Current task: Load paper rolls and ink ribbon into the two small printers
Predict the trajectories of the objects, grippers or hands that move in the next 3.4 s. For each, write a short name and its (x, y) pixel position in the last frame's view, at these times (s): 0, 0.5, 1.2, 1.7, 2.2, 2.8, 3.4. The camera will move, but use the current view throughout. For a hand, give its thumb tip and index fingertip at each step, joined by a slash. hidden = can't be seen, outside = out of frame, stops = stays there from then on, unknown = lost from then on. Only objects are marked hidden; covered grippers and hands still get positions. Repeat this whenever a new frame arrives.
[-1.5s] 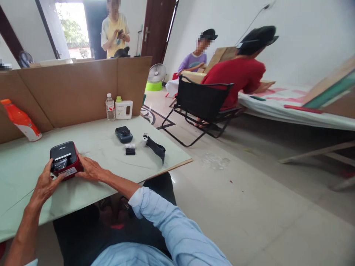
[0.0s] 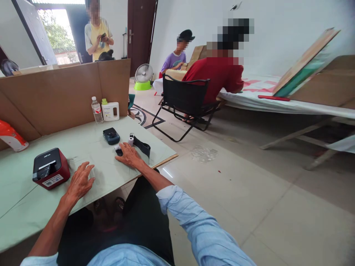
small dark blue portable printer: (112, 135) (111, 136) (109, 136) (93, 154) stops
left hand: (92, 177)/(95, 167) (100, 165)/(100, 154) (109, 147)/(109, 142) (92, 167)/(90, 157) (84, 168)/(82, 156) (85, 163)/(79, 152) (92, 166)/(86, 153)
right hand: (118, 157)/(119, 147) (115, 141)/(117, 135) (110, 135)/(112, 138) (95, 157)/(97, 155) (95, 168)/(97, 152) stops

